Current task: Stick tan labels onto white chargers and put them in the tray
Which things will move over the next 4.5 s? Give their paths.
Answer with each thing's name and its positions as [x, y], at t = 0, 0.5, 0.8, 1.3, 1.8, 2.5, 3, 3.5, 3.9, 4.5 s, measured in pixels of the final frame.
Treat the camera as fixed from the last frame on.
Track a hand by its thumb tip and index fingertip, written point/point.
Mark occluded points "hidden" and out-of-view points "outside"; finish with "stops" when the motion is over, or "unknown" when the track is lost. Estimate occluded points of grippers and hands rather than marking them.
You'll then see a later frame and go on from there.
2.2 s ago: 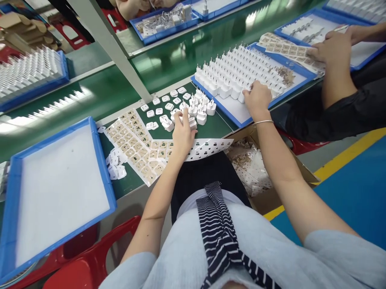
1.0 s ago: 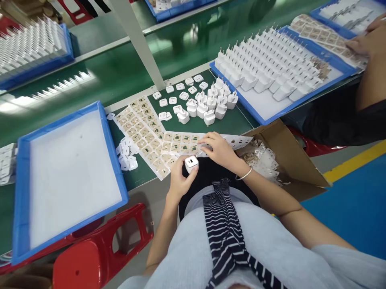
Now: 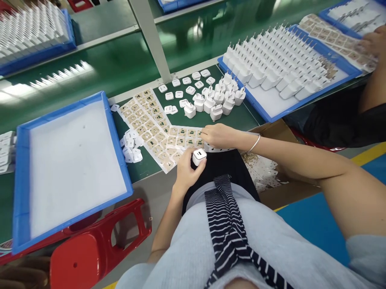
white charger: [199, 157] [201, 155] [204, 155] [203, 152] [204, 153] [205, 154] [197, 150] [214, 157] [223, 157] [225, 164]
tan label: hidden hidden hidden hidden hidden hidden hidden [226, 145] [231, 145] [239, 165]
left hand: [204, 159]/[201, 154] [206, 157]/[203, 150] [209, 157]/[206, 151] [209, 155]/[205, 148] [209, 154]/[204, 149] [209, 156]/[206, 150] [198, 149]/[200, 143] [220, 162]/[218, 150] [230, 168]/[228, 150] [235, 178]/[238, 155]
right hand: [207, 137]/[206, 140] [203, 137]/[204, 139] [202, 136]/[203, 139] [202, 132]/[205, 135] [201, 135]/[203, 138] [202, 133]/[201, 136] [231, 137]/[223, 139] [238, 160]/[234, 153] [234, 145]/[233, 151] [245, 159]/[250, 168]

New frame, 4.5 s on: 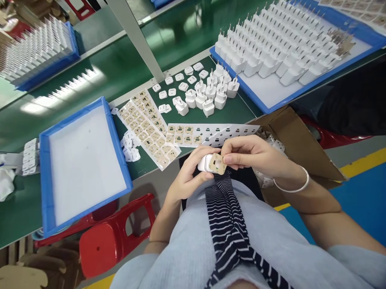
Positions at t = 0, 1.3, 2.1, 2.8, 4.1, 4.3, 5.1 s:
white charger: [206, 163] [206, 167] [202, 168] [199, 153] [196, 109] stops
white charger: hidden hidden hidden hidden [206, 132] [187, 139] [203, 159]
tan label: [217, 164] [214, 168] [204, 172] [199, 153] hidden hidden hidden
left hand: [215, 177]/[221, 153] [210, 179]/[216, 158] [206, 161]/[209, 163] [210, 155]/[200, 147] [211, 143]/[206, 126] [190, 146]/[186, 135] [204, 167]/[204, 153]
right hand: [221, 158]/[231, 167] [216, 167]/[228, 172] [205, 171]/[221, 170] [214, 140]/[216, 149] [212, 120]/[214, 127] [201, 140]/[199, 136] [202, 142]/[203, 144]

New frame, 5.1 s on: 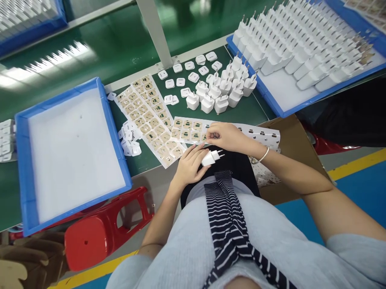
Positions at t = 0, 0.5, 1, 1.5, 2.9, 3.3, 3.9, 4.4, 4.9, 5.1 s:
white charger: [210, 158] [211, 158] [211, 158] [211, 157] [200, 147] [204, 143] [215, 163] [216, 168] [215, 170] [215, 171]
tan label: hidden hidden hidden hidden [228, 118] [232, 140] [230, 164] [228, 170] [225, 171] [225, 171]
left hand: [210, 166]/[211, 152] [210, 166]/[211, 151] [210, 165]/[211, 151] [211, 164]/[211, 151] [201, 156]/[199, 140] [210, 148]/[200, 136] [223, 177]/[222, 152] [226, 189]/[226, 159] [227, 190]/[227, 162] [227, 190]/[228, 162]
right hand: [210, 140]/[211, 142] [208, 142]/[208, 141] [211, 142]/[209, 143] [209, 137]/[208, 142] [232, 121]/[237, 119] [233, 140]/[236, 140] [236, 156]/[243, 160] [230, 170]/[240, 167] [227, 172]/[239, 168] [227, 173]/[238, 168]

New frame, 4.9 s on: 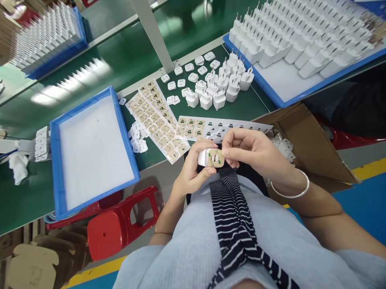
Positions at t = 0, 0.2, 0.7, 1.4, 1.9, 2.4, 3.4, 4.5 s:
white charger: [206, 157] [206, 158] [207, 158] [201, 155] [200, 151] [192, 120] [184, 106] [184, 106]
white charger: hidden hidden hidden hidden hidden hidden [202, 145] [201, 158]
tan label: [216, 158] [216, 158] [215, 158] [201, 154] [204, 153] hidden hidden hidden
left hand: [217, 175]/[218, 150] [218, 175]/[219, 150] [219, 176]/[219, 151] [213, 160]/[208, 150] [207, 146]/[209, 155] [199, 123]/[191, 116] [212, 156]/[203, 136] [206, 161]/[203, 153]
right hand: [217, 158]/[229, 155] [217, 160]/[228, 155] [217, 159]/[229, 156] [217, 144]/[227, 140] [217, 147]/[222, 150] [278, 64]/[280, 60] [209, 134]/[210, 142] [205, 140]/[203, 141]

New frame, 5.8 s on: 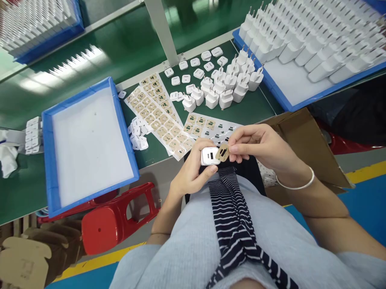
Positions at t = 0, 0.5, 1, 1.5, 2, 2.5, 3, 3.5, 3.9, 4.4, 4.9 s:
white charger: [209, 156] [217, 166] [217, 166] [217, 166] [217, 164] [217, 164] [214, 168] [213, 164] [211, 161] [215, 147] [198, 104]
tan label: [223, 153] [227, 168] [225, 168] [225, 168] [224, 166] [224, 166] [220, 169] [216, 165] [213, 161] [221, 142] hidden
left hand: [218, 169]/[217, 149] [230, 184]/[232, 161] [230, 183]/[232, 160] [231, 182]/[234, 161] [231, 182]/[233, 160] [230, 180]/[232, 161] [225, 176]/[226, 167] [212, 156]/[217, 159] [222, 162]/[215, 156] [223, 161]/[215, 143] [203, 106]/[209, 96]
right hand: [227, 152]/[231, 151] [227, 164]/[236, 166] [226, 164]/[235, 166] [227, 165]/[235, 165] [228, 163]/[234, 163] [228, 163]/[234, 163] [217, 170]/[239, 166] [215, 163]/[228, 161] [224, 146]/[226, 158] [219, 154]/[219, 139] [292, 60]/[299, 53]

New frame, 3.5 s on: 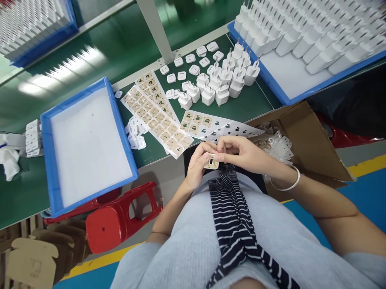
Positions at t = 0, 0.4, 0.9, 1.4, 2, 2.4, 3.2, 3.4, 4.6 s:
white charger: [211, 161] [209, 158] [212, 144] [195, 101] [196, 101] [184, 99] stops
white charger: hidden hidden hidden hidden [291, 40] [263, 86] [215, 154] [214, 152] [216, 148]
tan label: [212, 162] [209, 158] [217, 139] hidden hidden hidden hidden hidden hidden
left hand: [208, 153]/[214, 156] [218, 159]/[212, 153] [219, 158]/[212, 141] [199, 103]/[205, 92] [217, 115]/[215, 98] [225, 140]/[217, 114] [219, 160]/[218, 147] [216, 157]/[215, 146] [215, 152]/[216, 139]
right hand: [211, 160]/[225, 158] [219, 143]/[222, 155] [215, 151]/[216, 136] [289, 52]/[296, 45] [291, 29]/[313, 25] [275, 82]/[281, 83] [213, 130]/[210, 128] stops

